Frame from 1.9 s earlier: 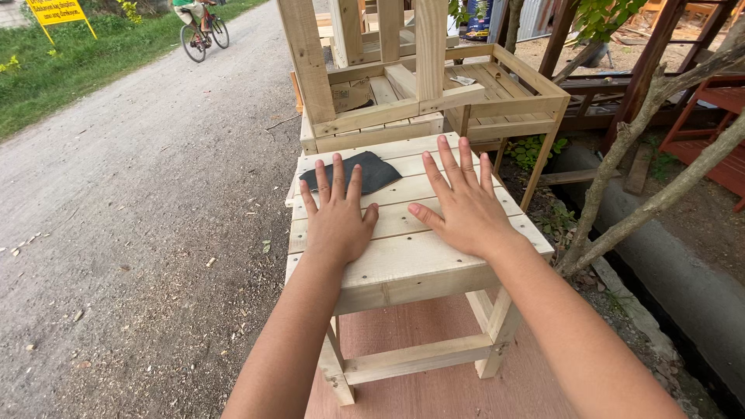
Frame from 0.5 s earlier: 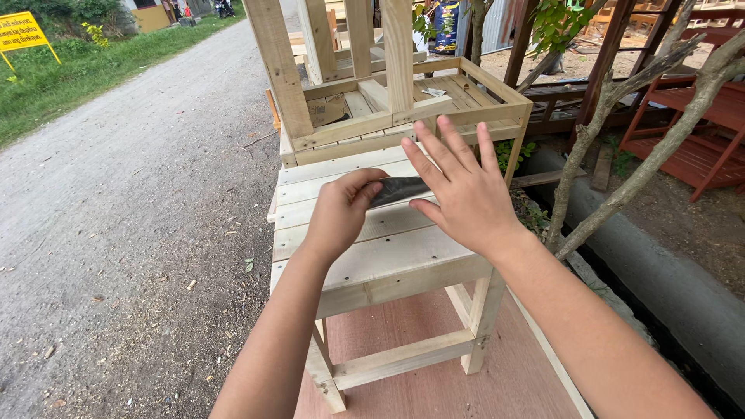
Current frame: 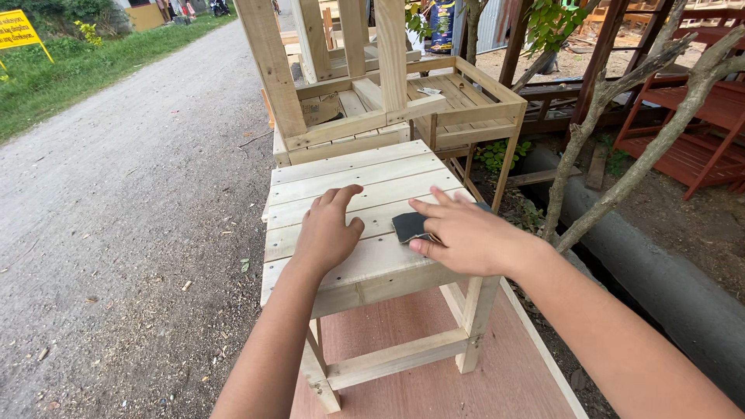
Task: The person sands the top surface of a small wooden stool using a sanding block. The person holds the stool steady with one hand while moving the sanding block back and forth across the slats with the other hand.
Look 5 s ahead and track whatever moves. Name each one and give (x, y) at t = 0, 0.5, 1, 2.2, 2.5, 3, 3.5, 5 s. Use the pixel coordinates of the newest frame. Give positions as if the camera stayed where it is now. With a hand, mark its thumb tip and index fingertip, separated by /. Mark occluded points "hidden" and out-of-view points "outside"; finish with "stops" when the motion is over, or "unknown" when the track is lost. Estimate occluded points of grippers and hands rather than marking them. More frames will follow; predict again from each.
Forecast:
dark gray sandpaper sheet: (440, 221) (461, 210) (462, 206) (438, 228) (442, 228) (463, 240) (485, 240) (432, 210)
left hand: (357, 223)/(359, 189) (358, 218)/(351, 201) (360, 222)/(355, 200) (378, 206)/(363, 188) (375, 215)/(360, 201) (354, 233)/(346, 211) (382, 295)/(361, 229) (367, 227)/(354, 206)
right hand: (410, 249)/(420, 228) (405, 224)/(406, 196) (409, 218)/(408, 194) (468, 256)/(444, 235) (404, 270)/(378, 223) (406, 256)/(403, 223) (427, 263)/(430, 226) (383, 226)/(388, 198)

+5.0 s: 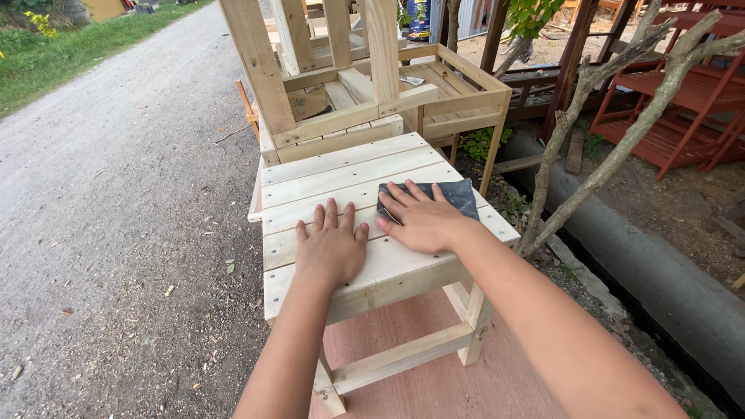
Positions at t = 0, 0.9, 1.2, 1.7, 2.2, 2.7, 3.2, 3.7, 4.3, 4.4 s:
dark gray sandpaper sheet: (428, 204) (455, 239) (419, 200) (445, 233) (453, 240) (434, 208) (434, 206) (449, 223) (455, 220) (440, 201)
right hand: (380, 222)/(382, 193) (406, 278)/(400, 234) (367, 219)/(371, 190) (397, 270)/(390, 229) (407, 276)/(395, 236) (380, 226)/(382, 196) (379, 221)/(382, 191) (393, 247)/(390, 212) (398, 242)/(398, 206) (384, 218)/(391, 188)

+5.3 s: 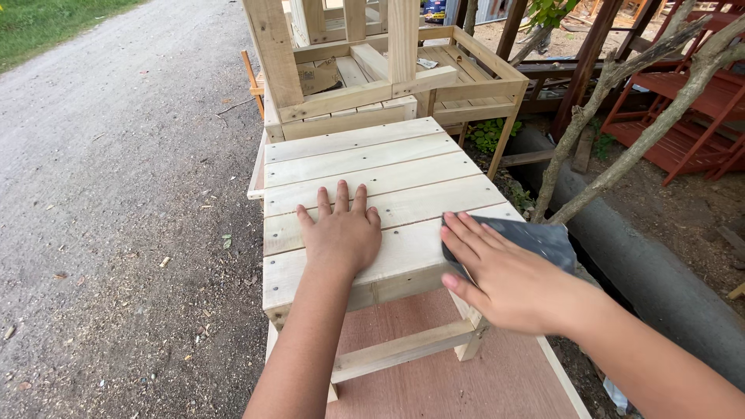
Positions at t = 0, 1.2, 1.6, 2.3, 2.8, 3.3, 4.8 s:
dark gray sandpaper sheet: (510, 244) (506, 233) (485, 189) (499, 197) (484, 193) (482, 195) (506, 224)
right hand: (450, 276)/(449, 227) (450, 258)/(448, 213) (425, 192)/(432, 163) (445, 196)/(455, 168) (449, 189)/(458, 166) (449, 193)/(456, 166) (441, 239)/(442, 200)

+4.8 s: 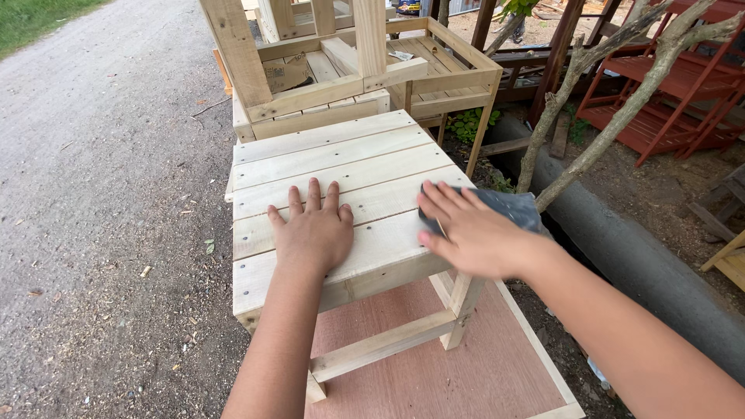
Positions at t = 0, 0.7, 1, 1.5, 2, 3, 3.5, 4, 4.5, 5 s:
dark gray sandpaper sheet: (483, 214) (463, 243) (409, 192) (426, 216) (451, 242) (405, 185) (414, 200) (448, 239) (428, 226) (406, 185)
right hand: (420, 232)/(421, 193) (411, 285)/(401, 232) (353, 211)/(356, 177) (373, 241)/(366, 207) (401, 286)/(389, 237) (349, 199)/(355, 167) (363, 228)/(357, 195) (398, 286)/(388, 232) (379, 263)/(371, 221) (350, 198)/(355, 168)

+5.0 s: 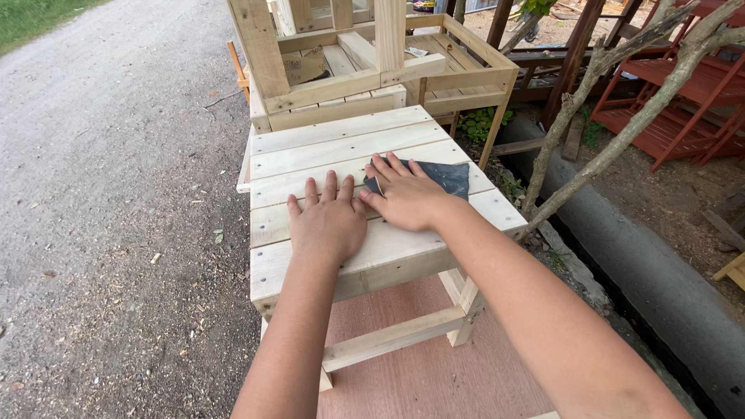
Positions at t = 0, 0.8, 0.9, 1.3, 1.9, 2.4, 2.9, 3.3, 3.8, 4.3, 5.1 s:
dark gray sandpaper sheet: (419, 182) (461, 214) (485, 237) (448, 177) (463, 177) (498, 196) (520, 230) (487, 190) (473, 169) (486, 193) (490, 185)
right hand: (362, 192)/(368, 163) (405, 240)/(402, 199) (430, 270)/(422, 221) (390, 186)/(398, 157) (403, 183)/(410, 153) (439, 204)/(443, 170) (480, 241)/(476, 201) (458, 192)/(465, 169) (446, 169)/(453, 152) (457, 191)/(467, 165) (419, 175)/(433, 151)

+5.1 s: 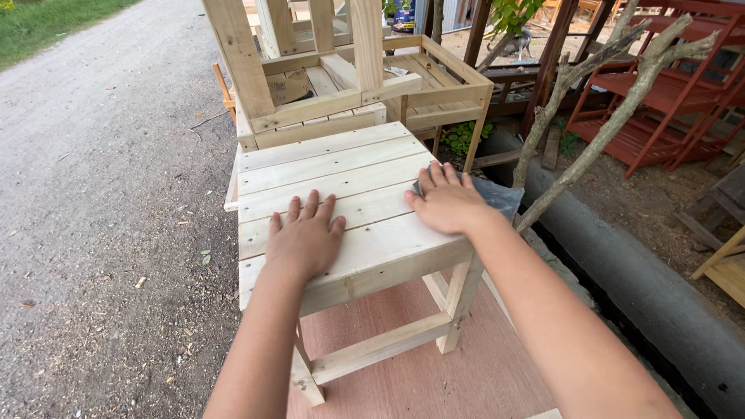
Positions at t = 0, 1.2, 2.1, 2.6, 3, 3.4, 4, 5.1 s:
dark gray sandpaper sheet: (470, 194) (446, 199) (432, 212) (411, 229) (489, 207) (507, 214) (484, 218) (426, 211)
left hand: (341, 217)/(331, 191) (299, 225)/(288, 201) (321, 221)/(311, 196) (320, 219)/(310, 194) (323, 217)/(312, 192) (323, 220)/(313, 195) (320, 220)/(311, 195) (318, 219)/(311, 200)
right hand: (403, 188)/(415, 164) (378, 195)/(394, 169) (380, 223)/(381, 197) (358, 250)/(360, 215) (421, 203)/(434, 179) (452, 204)/(460, 182) (419, 216)/(426, 191) (370, 222)/(374, 196)

